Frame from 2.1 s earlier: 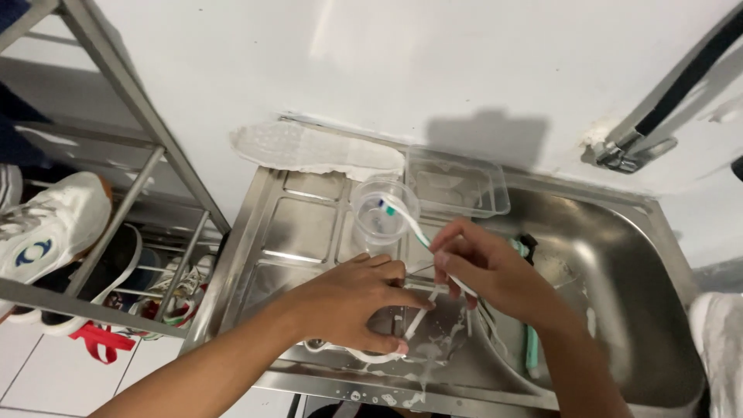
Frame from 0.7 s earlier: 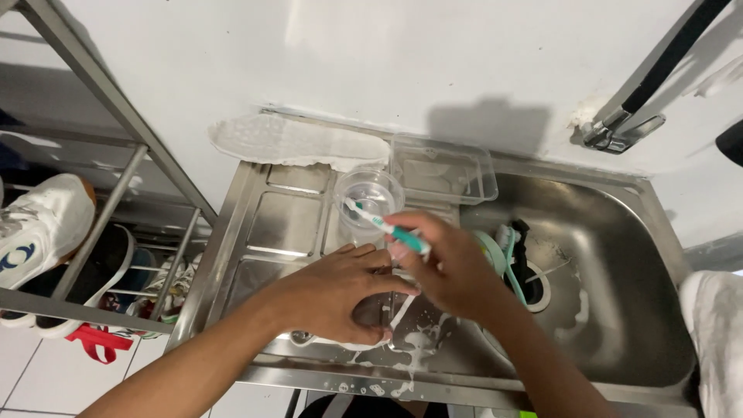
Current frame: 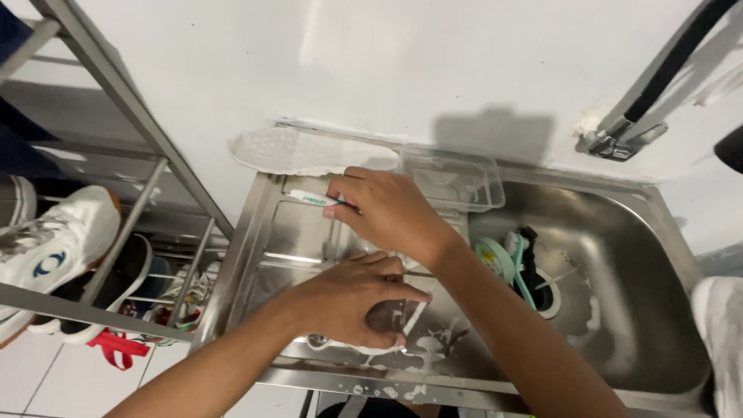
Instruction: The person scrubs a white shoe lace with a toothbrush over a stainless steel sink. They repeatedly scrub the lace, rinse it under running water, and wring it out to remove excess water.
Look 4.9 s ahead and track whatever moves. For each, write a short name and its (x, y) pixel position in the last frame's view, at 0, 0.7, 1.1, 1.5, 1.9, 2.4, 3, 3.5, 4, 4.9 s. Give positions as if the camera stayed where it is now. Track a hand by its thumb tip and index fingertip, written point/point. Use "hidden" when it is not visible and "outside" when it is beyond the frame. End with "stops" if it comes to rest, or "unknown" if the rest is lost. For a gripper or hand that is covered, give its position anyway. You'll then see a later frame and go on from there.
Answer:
white toothbrush with green grip: hidden (489, 311) (489, 311) (489, 311) (491, 310) (511, 270) (555, 297) (522, 186) (512, 202) (454, 307)
white shoelace: (416, 317) (413, 312) (420, 307) (419, 307) (416, 308) (418, 306) (446, 325) (423, 319) (421, 317) (427, 313)
left hand: (400, 344)/(425, 302) (401, 334)/(421, 303) (403, 342)/(426, 305) (405, 336)/(424, 305) (405, 330)/(423, 304) (404, 336)/(421, 305) (401, 340)/(442, 334) (392, 350)/(425, 323) (407, 353)/(429, 316) (418, 367)/(438, 301)
right hand: (329, 209)/(339, 206) (507, 229)/(529, 249) (492, 311)/(503, 306) (491, 293)/(507, 303) (469, 300)/(494, 304) (509, 280)/(523, 285) (557, 302)/(560, 310) (535, 183)/(526, 192) (527, 198)/(533, 216) (455, 290)/(466, 300)

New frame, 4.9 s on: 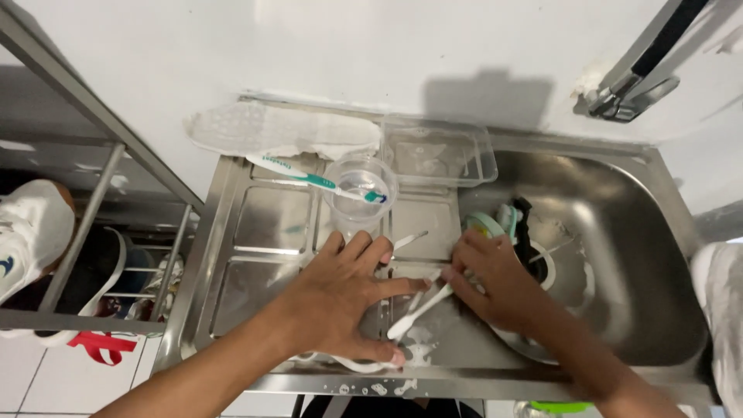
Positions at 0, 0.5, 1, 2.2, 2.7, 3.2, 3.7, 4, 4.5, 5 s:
white toothbrush with green grip: (445, 291) (448, 293) (456, 287) (463, 281) (456, 286) (453, 292) stops
white shoelace: (414, 302) (420, 301) (427, 297) (429, 300) stops
left hand: (405, 364)/(426, 288) (407, 364)/(429, 285) (411, 342)/(435, 288) (409, 353)/(435, 291) (408, 358)/(435, 291) (408, 362)/(435, 292) stops
right hand: (445, 272)/(457, 282) (450, 275)/(461, 280) (456, 269)/(471, 278) (467, 257)/(479, 268) (463, 255)/(466, 264) (456, 259)/(463, 267) (456, 266)/(466, 271) stops

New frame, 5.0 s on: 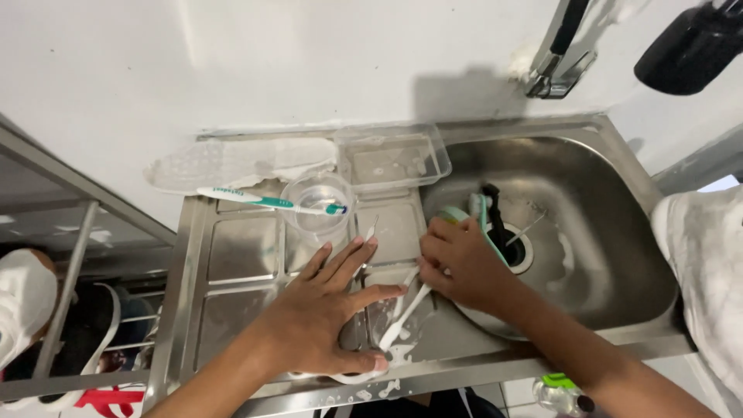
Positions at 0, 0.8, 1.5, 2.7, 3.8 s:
white toothbrush with green grip: (425, 289) (427, 286) (427, 287) (457, 246) (429, 285)
left hand: (384, 366)/(405, 292) (385, 364)/(407, 292) (386, 365)/(405, 291) (382, 339)/(402, 302) (389, 360)/(407, 287)
right hand: (425, 262)/(433, 266) (425, 257)/(432, 264) (425, 259)/(432, 263) (464, 225)/(477, 235) (426, 255)/(442, 268)

